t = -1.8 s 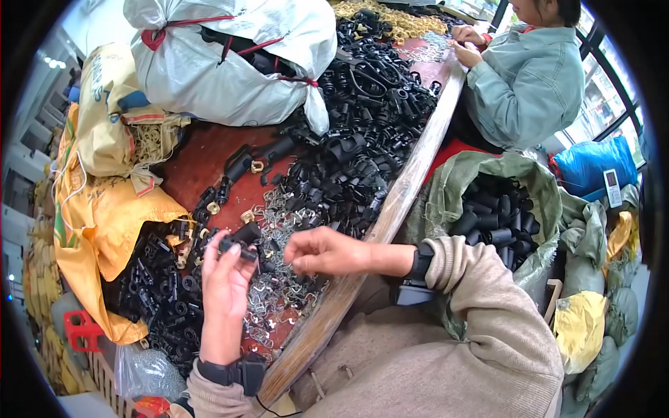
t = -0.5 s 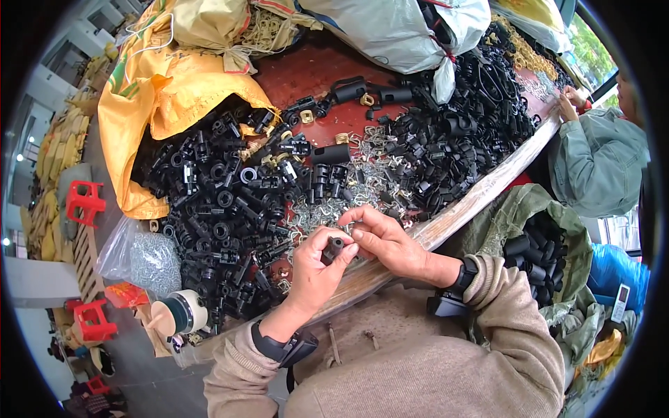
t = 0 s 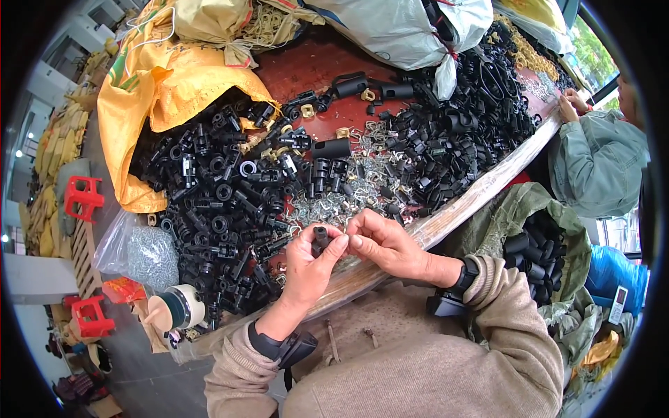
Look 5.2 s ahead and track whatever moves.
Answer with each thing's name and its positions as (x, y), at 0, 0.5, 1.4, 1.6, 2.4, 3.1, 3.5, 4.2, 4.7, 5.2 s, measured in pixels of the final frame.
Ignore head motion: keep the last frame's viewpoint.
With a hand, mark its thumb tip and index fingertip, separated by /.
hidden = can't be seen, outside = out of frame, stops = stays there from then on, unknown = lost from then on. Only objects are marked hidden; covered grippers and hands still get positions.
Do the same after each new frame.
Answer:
black plastic lock core: (320, 241) (341, 250) (355, 236) (356, 234) (348, 237) (346, 236) (346, 234) (348, 231) (357, 245) (354, 245)
small metal wire spring: hidden hidden hidden hidden hidden (360, 192) (359, 210) (361, 228) hidden hidden
left hand: (344, 238)/(341, 240) (342, 232)/(349, 229) (347, 242)/(360, 234) (353, 244)/(364, 236) (345, 240)/(357, 234) (337, 243)/(349, 235) (337, 244)/(349, 231) (335, 243)/(346, 227) (343, 251)/(358, 243) (342, 249)/(356, 242)
right hand: (354, 240)/(349, 236) (361, 237)/(362, 233) (366, 246)/(362, 243) (367, 248)/(366, 243) (359, 247)/(357, 242) (368, 193)/(365, 185) (367, 210)/(358, 209) (367, 231)/(357, 210) (374, 270)/(356, 253) (370, 269)/(353, 247)

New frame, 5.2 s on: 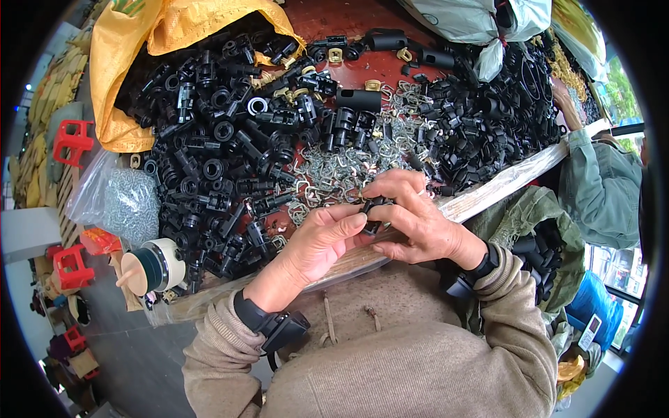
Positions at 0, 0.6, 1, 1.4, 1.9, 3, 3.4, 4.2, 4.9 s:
black plastic lock core: (372, 213) (369, 209) (366, 200) (362, 201) (362, 197) (366, 196) (360, 194) (355, 197) (342, 190)
gold square clip: (403, 53) (403, 53) (403, 53) (403, 53) (403, 53) (403, 53) (403, 53) (393, 48) (395, 120)
left hand: (359, 217)/(373, 210) (353, 212)/(366, 205) (354, 215)/(366, 198) (353, 220)/(364, 199) (353, 212)/(365, 198) (357, 209)/(371, 204) (352, 205)/(363, 200) (347, 210)/(357, 204) (334, 201)/(344, 196)
right hand: (384, 243)/(372, 215) (392, 239)/(371, 215) (390, 217)/(393, 197) (387, 207)/(390, 200) (392, 200)/(399, 201) (383, 214)/(389, 204) (425, 159)/(430, 150) (390, 67)/(393, 65) (396, 134)/(391, 117)

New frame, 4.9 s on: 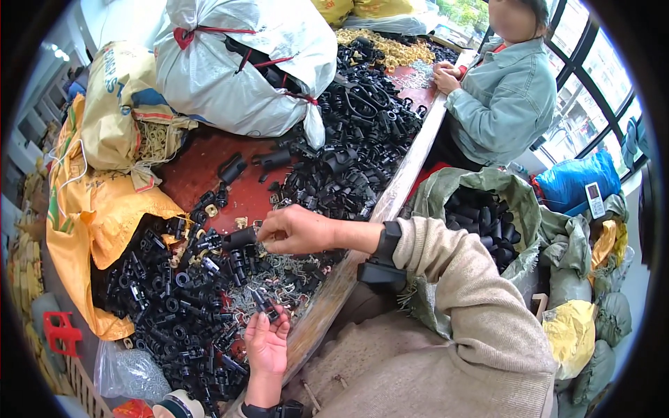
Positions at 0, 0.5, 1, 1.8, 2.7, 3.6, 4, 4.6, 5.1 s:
black plastic lock core: (264, 305) (263, 308) (250, 348) (275, 355) (280, 365) (286, 294) (296, 296) (294, 296) (289, 305)
gold square clip: (260, 242) (281, 281) hidden hidden hidden (296, 281) (298, 302) (289, 309) (285, 315)
left hand: (263, 315)/(268, 308) (261, 319)/(267, 313) (251, 354)/(247, 342) (281, 361)/(270, 346) (288, 370)/(277, 352) (289, 309)/(286, 294) (299, 312)/(298, 296) (296, 310)/(302, 300) (288, 315)/(297, 307)
right hand: (272, 247)/(262, 238) (286, 288)/(283, 279) (306, 290)/(311, 280) (319, 300)/(315, 291) (338, 307)/(323, 302) (310, 257)/(308, 262) (315, 276)/(313, 280) (304, 284)/(306, 281) (304, 233)/(300, 220)

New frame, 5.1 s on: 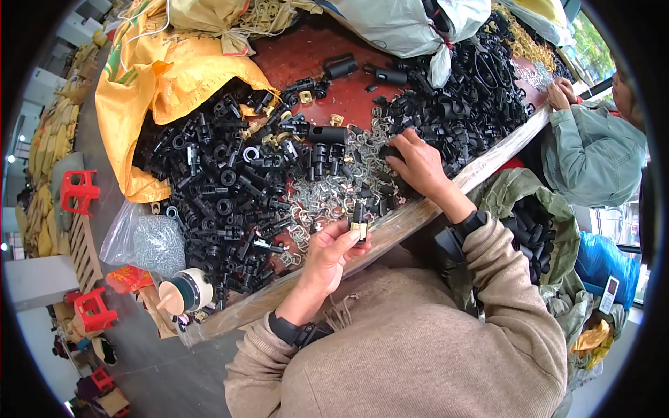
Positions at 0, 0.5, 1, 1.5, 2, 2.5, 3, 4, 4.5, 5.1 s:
black plastic lock core: (358, 220) (353, 217) (364, 211) (364, 215) (360, 218) (348, 223) (341, 223) (359, 211) (370, 226) (392, 232)
gold square clip: (359, 230) (356, 226) (364, 218) (362, 221) (357, 227) (346, 232) (338, 232) (353, 214) (368, 224) hidden
small black plastic button: (389, 152) (385, 154) (370, 223) (367, 218) (359, 220) (347, 226) (340, 226) hidden hidden hidden
black slotted cylindrical housing: (447, 111) (447, 111) (447, 111) (447, 111) (447, 111) (447, 114) (451, 99) (390, 208) (393, 226) (414, 238)
left hand: (354, 230)/(363, 225) (350, 228)/(356, 223) (359, 222)/(367, 214) (361, 228)/(368, 216) (353, 227)/(363, 224) (338, 226)/(350, 220) (332, 229)/(339, 223) (355, 216)/(358, 202) (376, 227)/(375, 218) (395, 228)/(388, 211)
right hand: (393, 158)/(394, 144) (391, 162)/(389, 152) (377, 225)/(371, 214) (372, 223)/(369, 206) (381, 215)/(378, 201) (452, 119)/(457, 103) (452, 110)/(456, 88) (395, 185)/(377, 195) (399, 215)/(382, 200) (455, 216)/(386, 215)

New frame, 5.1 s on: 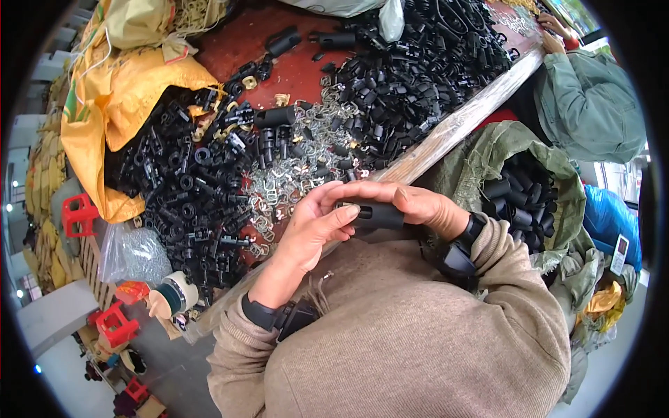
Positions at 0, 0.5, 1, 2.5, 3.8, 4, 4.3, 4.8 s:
black plastic lock core: (346, 212) (372, 184) (382, 176) hidden hidden hidden hidden hidden
black slotted cylindrical housing: (376, 215) (412, 188) (426, 179) hidden hidden hidden hidden hidden
black cylindrical housing with loop: (283, 42) (283, 42) (283, 42) (283, 42) (327, 87) (341, 102) stops
black cylindrical housing: (337, 40) (337, 40) (337, 40) (337, 40) (353, 63) (341, 47) stops
left hand: (353, 207)/(349, 187) (386, 203)/(376, 171) (396, 196)/(385, 172) (376, 195)/(373, 177) (286, 160)/(271, 135) (282, 151)/(271, 128) stops
right hand: (409, 191)/(336, 194) (435, 192)/(362, 163) (429, 182)/(374, 156) (528, 161)/(539, 144) (343, 93)/(330, 68) (362, 105)/(350, 82) (320, 53)/(312, 38) (322, 66)/(311, 55)

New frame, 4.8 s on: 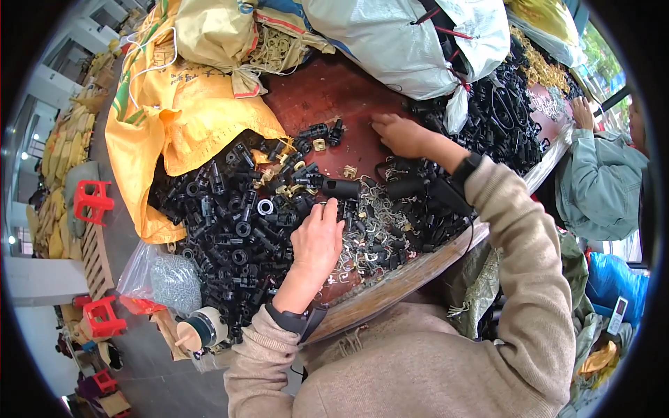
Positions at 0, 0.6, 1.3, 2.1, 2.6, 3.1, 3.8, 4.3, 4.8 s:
black plastic lock core: hidden hidden (340, 246) (362, 242) (367, 262) hidden hidden (367, 278) (374, 275)
left hand: (340, 225)/(334, 201) (339, 234)/(328, 212) (334, 240)/(331, 233) (348, 248)/(356, 246) (359, 263)/(370, 258) (371, 278)/(381, 273) (365, 281)/(374, 275) (362, 281)/(369, 274) (366, 286)/(377, 278)
right hand: (383, 142)/(374, 128) (363, 123)/(354, 112) (372, 152)/(369, 147) (379, 250)/(371, 246) (381, 266)/(366, 246) (385, 281)/(365, 266) (377, 283)/(360, 274) (379, 283)/(360, 270) (375, 285)/(354, 262)

